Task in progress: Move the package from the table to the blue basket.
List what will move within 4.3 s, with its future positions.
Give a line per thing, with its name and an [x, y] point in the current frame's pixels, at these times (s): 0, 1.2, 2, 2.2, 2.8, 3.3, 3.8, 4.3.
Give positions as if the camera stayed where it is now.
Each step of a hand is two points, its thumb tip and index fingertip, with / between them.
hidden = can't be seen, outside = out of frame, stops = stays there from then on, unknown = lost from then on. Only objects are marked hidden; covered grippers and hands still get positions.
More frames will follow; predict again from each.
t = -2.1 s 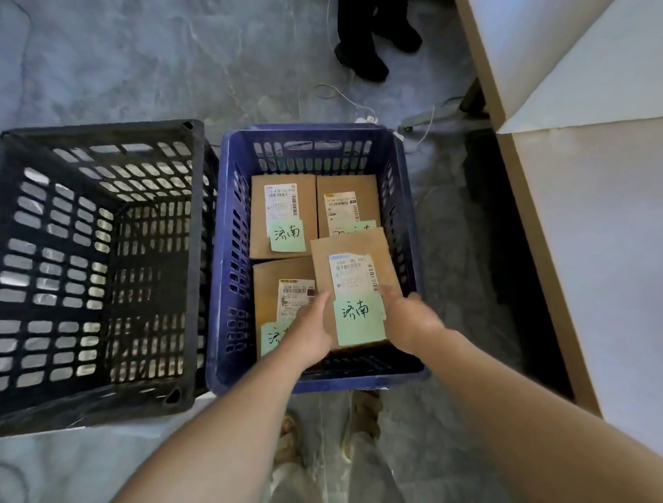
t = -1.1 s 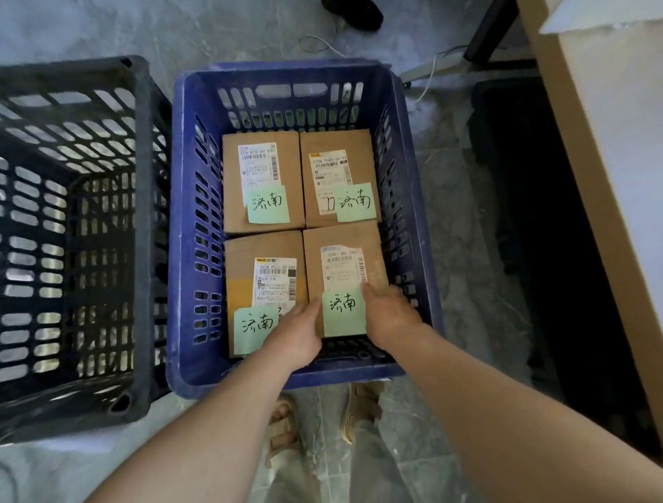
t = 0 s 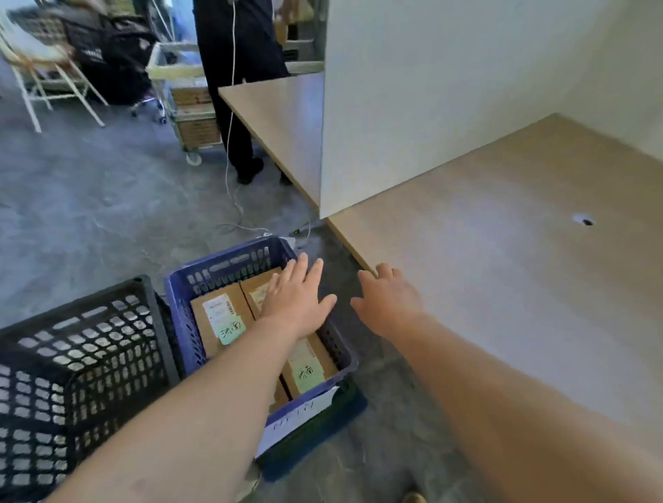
cardboard box with pink tape: hidden hidden outside outside outside outside outside [482, 379]
left hand: [333, 289]/[316, 250] outside outside outside outside outside outside [447, 341]/[427, 318]
right hand: [352, 293]/[360, 274] outside outside outside outside outside outside [512, 357]/[511, 320]

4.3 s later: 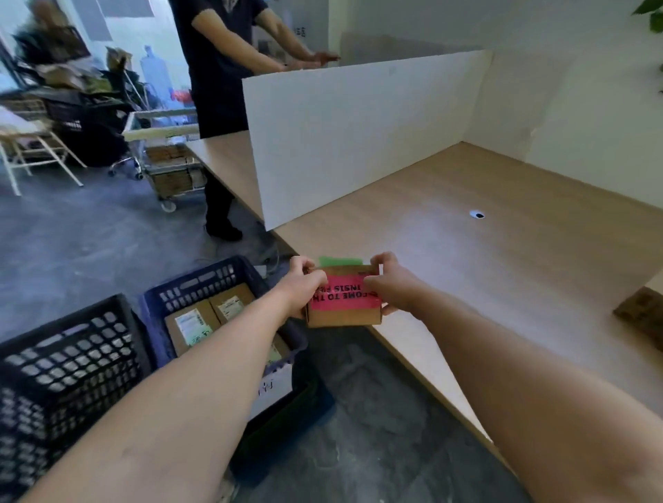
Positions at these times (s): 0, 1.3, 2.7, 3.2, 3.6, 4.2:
cardboard box with pink tape: [343, 295] [185, 257] [186, 319] stops
left hand: [323, 277]/[315, 267] [176, 278]/[156, 254] [179, 322]/[166, 312] [220, 289]/[200, 270] [254, 271]/[238, 243] [403, 292]/[393, 247]
right hand: [365, 282]/[370, 263] [197, 267]/[193, 245] [201, 315]/[196, 303] [229, 289]/[235, 268] [267, 273]/[279, 245] [419, 292]/[449, 257]

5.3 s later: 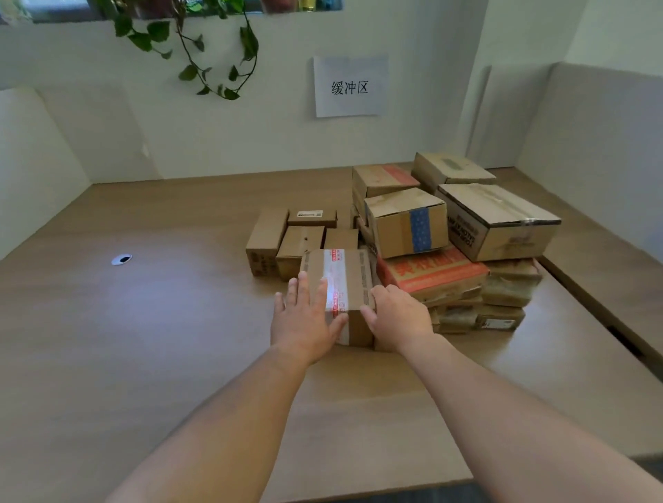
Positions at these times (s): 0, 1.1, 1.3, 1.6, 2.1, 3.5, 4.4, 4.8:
cardboard box with white and red tape: [338, 292] [322, 289] [311, 303] [285, 340] [224, 363] hidden outside outside
left hand: [343, 310]/[320, 271] [309, 304]/[294, 283] [294, 301]/[279, 287] [247, 280]/[239, 294] [182, 360]/[158, 332] outside outside outside
right hand: [363, 302]/[369, 295] [342, 298]/[362, 277] [335, 290]/[351, 282] [312, 274]/[327, 286] [278, 323]/[286, 305] outside outside outside

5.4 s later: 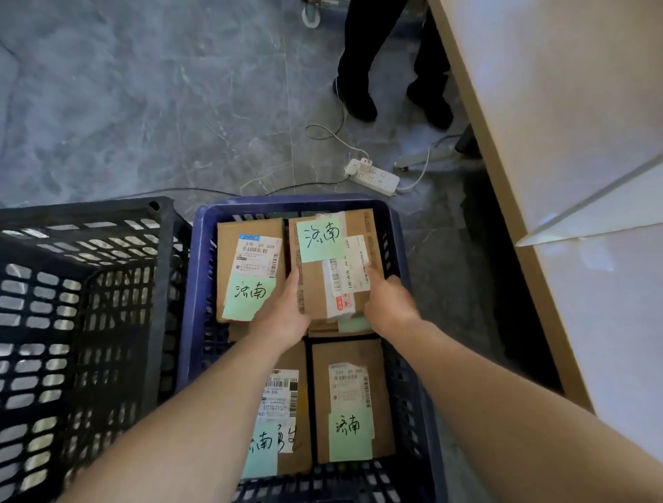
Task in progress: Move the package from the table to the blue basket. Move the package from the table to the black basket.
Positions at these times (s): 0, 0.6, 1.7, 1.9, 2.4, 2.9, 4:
right hand: [369, 297]/[369, 258] [382, 328]/[383, 284] unknown

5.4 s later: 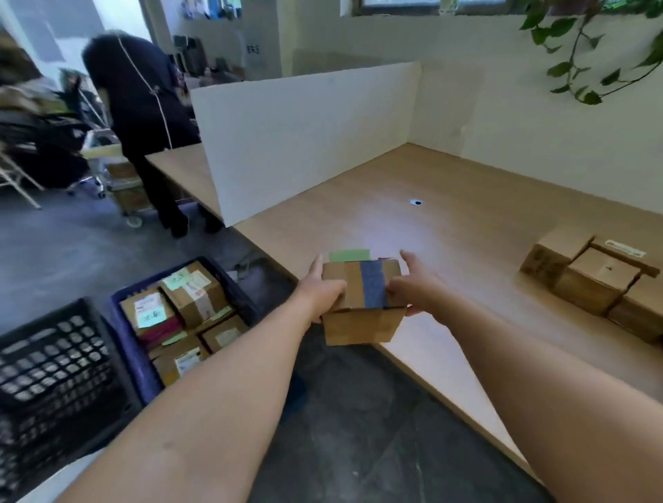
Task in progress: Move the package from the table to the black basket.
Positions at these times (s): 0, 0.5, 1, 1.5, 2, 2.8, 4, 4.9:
cardboard box with blue tape: [363, 299] [179, 310] [80, 314] [36, 323] [20, 354] [42, 396] [26, 412] [26, 412]
left hand: [341, 287]/[319, 252] [148, 308]/[136, 311] [46, 355]/[20, 317] [13, 366]/outside [0, 392]/outside [18, 431]/[5, 409] [28, 369]/outside [129, 326]/[108, 284]
right hand: [389, 285]/[399, 252] [184, 295]/[197, 294] [97, 320]/[97, 299] [68, 322]/[50, 303] [47, 356]/[34, 333] [64, 402]/[55, 379] [58, 344]/[53, 323] [123, 320]/[140, 275]

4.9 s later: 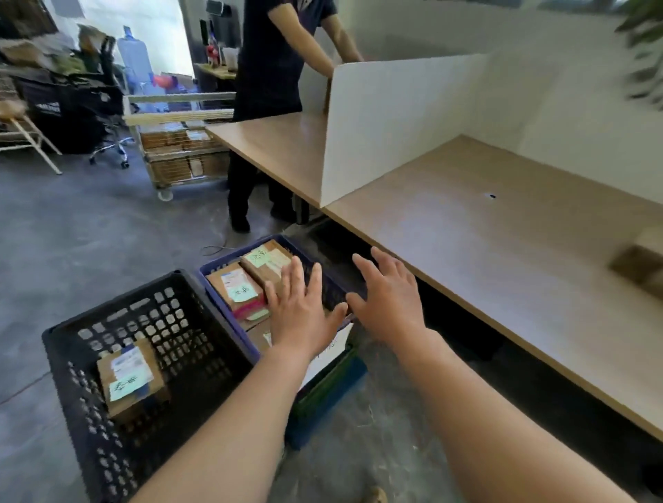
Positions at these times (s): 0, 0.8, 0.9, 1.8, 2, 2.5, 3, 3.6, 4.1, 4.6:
left hand: [341, 296]/[311, 256] outside/[655, 279] outside outside outside outside outside outside outside outside/[655, 304]
right hand: [346, 290]/[355, 248] outside outside outside outside outside outside outside outside outside

